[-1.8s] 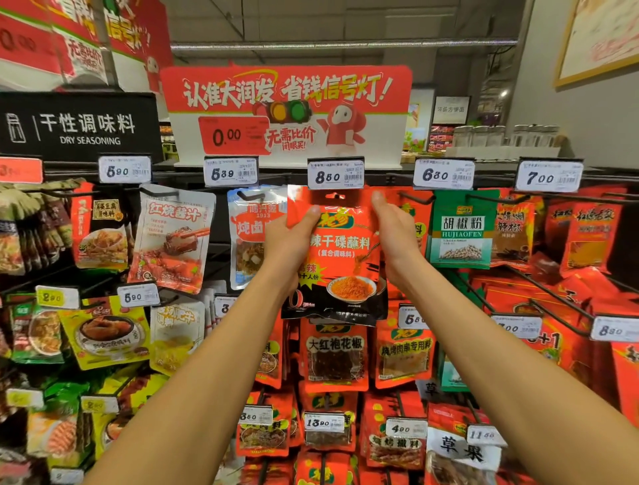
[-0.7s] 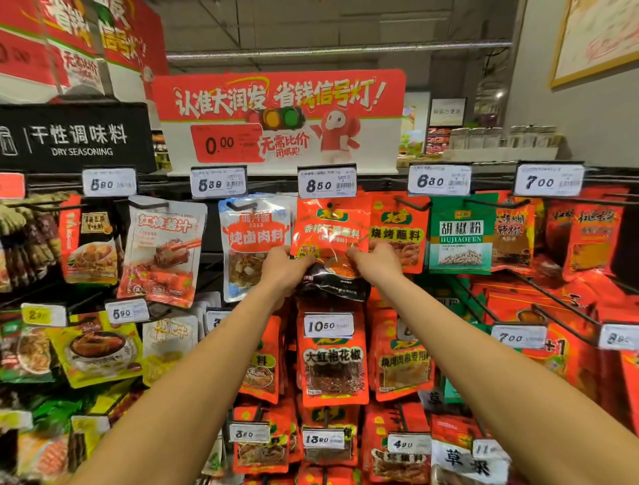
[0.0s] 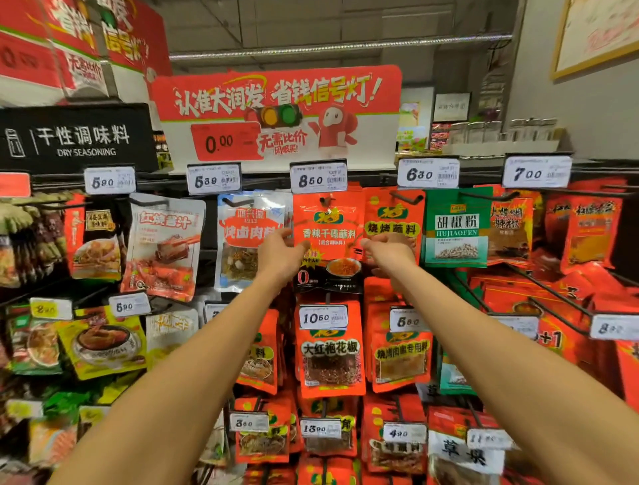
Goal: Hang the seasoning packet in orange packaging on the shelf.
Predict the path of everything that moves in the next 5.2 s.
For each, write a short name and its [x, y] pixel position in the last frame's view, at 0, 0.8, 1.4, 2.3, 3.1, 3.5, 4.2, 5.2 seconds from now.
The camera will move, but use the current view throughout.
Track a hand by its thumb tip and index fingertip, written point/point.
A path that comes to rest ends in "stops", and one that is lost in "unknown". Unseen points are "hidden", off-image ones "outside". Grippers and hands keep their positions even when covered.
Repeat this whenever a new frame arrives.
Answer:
orange seasoning packet: [329, 240] [334, 224] stops
orange seasoning packet: hidden hidden outside outside outside outside outside [365, 380]
orange seasoning packet: hidden hidden outside outside outside outside outside [476, 359]
left hand: [308, 241]/[296, 233] [385, 395]/[399, 400] outside outside outside outside outside [340, 356]/[337, 346]
right hand: [360, 239]/[366, 244] [503, 407]/[506, 419] outside outside outside outside outside [490, 316]/[490, 322]

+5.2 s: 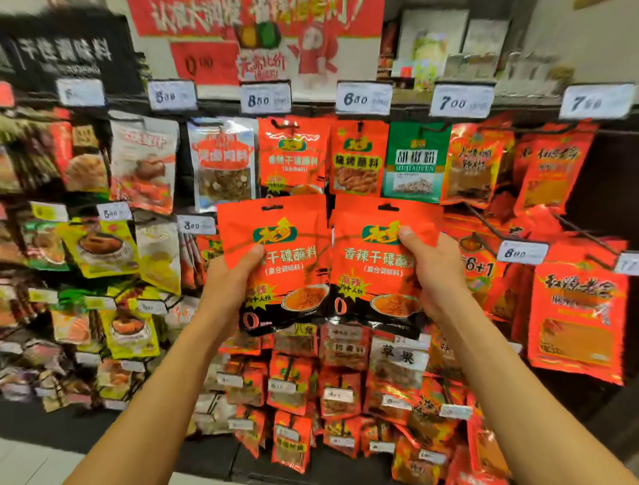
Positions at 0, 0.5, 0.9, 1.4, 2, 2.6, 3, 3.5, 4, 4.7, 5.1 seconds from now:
orange seasoning packet: [277, 262] [224, 200] [230, 183] [243, 180] [266, 181] [269, 178] [281, 166] [290, 162] [286, 162] hidden hidden
orange seasoning packet: [384, 264] [328, 203] [305, 187] [305, 184] [309, 182] hidden hidden hidden hidden hidden hidden
left hand: [264, 247]/[267, 242] [212, 180]/[220, 182] [221, 155]/[225, 157] [230, 152]/[237, 158] [252, 146]/[256, 154] [248, 167]/[245, 161] [268, 173]/[265, 172] [276, 173]/[269, 177] [274, 169]/[281, 176] [355, 399]/[363, 404] outside
right hand: [398, 229]/[393, 232] [334, 150]/[333, 161] [288, 135]/[288, 145] [286, 135]/[283, 146] [300, 126]/[296, 143] [292, 142]/[300, 152] [300, 167]/[306, 173] [308, 167]/[320, 172] [354, 185]/[348, 187] [442, 418]/[439, 422] outside

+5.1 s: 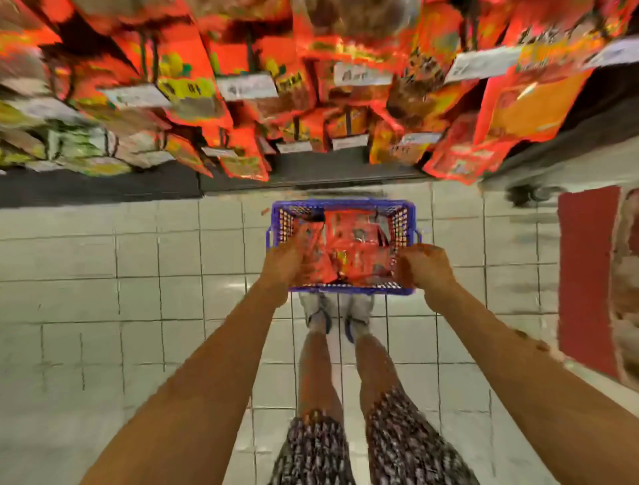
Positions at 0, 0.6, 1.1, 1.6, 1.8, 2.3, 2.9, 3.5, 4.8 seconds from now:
orange seasoning packet: [308, 240] [308, 240] [308, 238] [308, 234] [307, 235] [316, 240] [329, 222] [256, 162] hidden
orange seasoning packet: [351, 229] [351, 229] [345, 231] [347, 236] [347, 235] [339, 237] [364, 209] [390, 134] hidden
left hand: [309, 247]/[313, 252] [308, 264]/[310, 267] [309, 264]/[301, 246] [301, 254]/[304, 251] [302, 255]/[306, 251] [313, 236]/[320, 237] [314, 212]/[297, 196] [230, 151]/[231, 129] unknown
right hand: [396, 252]/[396, 259] [364, 268]/[364, 271] [349, 250]/[354, 225] [348, 257]/[353, 231] [349, 246]/[354, 232] [333, 242]/[328, 238] [339, 219]/[346, 208] [388, 109]/[376, 101] unknown

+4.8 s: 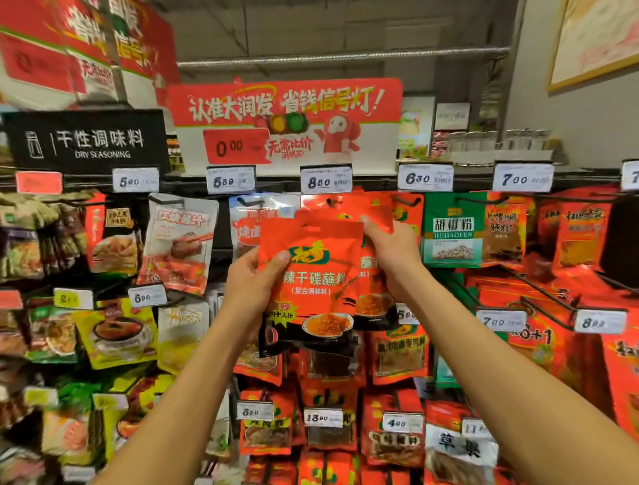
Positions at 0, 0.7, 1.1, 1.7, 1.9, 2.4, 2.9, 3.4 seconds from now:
orange seasoning packet: [310, 285] [302, 268] [328, 255] [329, 254] [329, 256] [330, 246] stops
orange seasoning packet: [367, 262] [356, 254] [368, 254] hidden hidden hidden hidden hidden
left hand: [287, 254]/[291, 249] [284, 236]/[282, 236] [309, 209]/[309, 217] [312, 207]/[309, 218] [311, 209]/[310, 222] [314, 252]/[307, 247] [317, 250]/[310, 247] [306, 252]/[291, 249]
right hand: [359, 218]/[354, 231] [341, 211]/[339, 216] [345, 202]/[345, 214] [349, 200]/[347, 215] [348, 205]/[349, 219] [352, 246]/[353, 252] [352, 242]/[351, 246] [379, 246]/[379, 251]

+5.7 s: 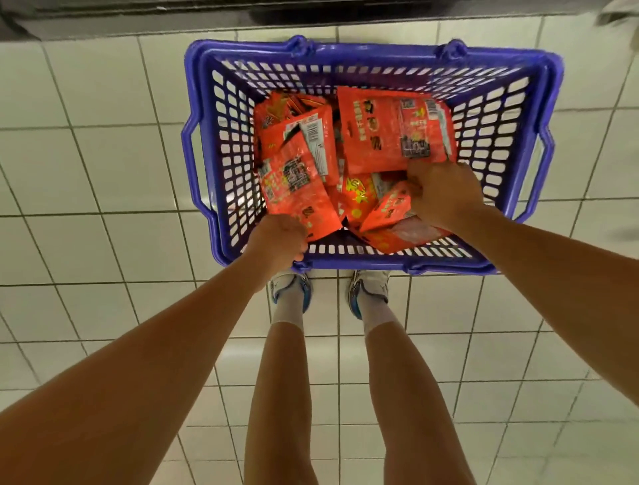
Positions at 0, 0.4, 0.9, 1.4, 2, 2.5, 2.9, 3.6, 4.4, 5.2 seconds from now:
orange seasoning packet: [298, 188] [344, 174] [299, 201] [291, 193] hidden hidden hidden hidden hidden hidden
orange seasoning packet: [389, 130] [389, 130] [384, 131] [421, 148] hidden hidden hidden hidden hidden hidden
left hand: [300, 237]/[309, 240] [369, 234]/[343, 189] [295, 209]/[295, 195] [285, 212]/[278, 193] unknown
right hand: [408, 182]/[413, 177] [350, 196]/[342, 186] [378, 188]/[388, 123] [439, 133]/[429, 113] unknown

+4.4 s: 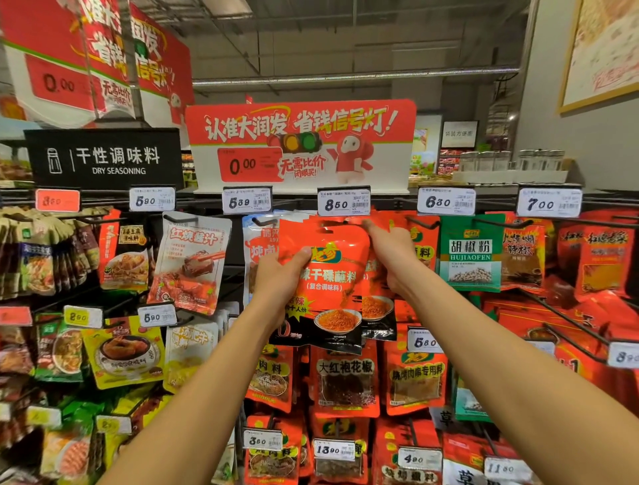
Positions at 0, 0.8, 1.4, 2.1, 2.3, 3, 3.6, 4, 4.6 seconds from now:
orange seasoning packet: [321, 285] [345, 279] [343, 271] [345, 272] [345, 269] [345, 269] [344, 272] [344, 272] hidden
left hand: [308, 247]/[306, 248] [332, 240]/[331, 248] [332, 297]/[321, 253] [337, 309]/[325, 278] [336, 306]/[324, 279] [340, 304]/[324, 274] [340, 306]/[352, 316] [408, 459]/[422, 468] outside
right hand: [364, 217]/[366, 238] [364, 224]/[368, 242] [349, 293]/[367, 257] [356, 304]/[373, 257] [356, 300]/[370, 261] [362, 289]/[374, 265] [439, 316]/[435, 327] [544, 463]/[545, 476] outside

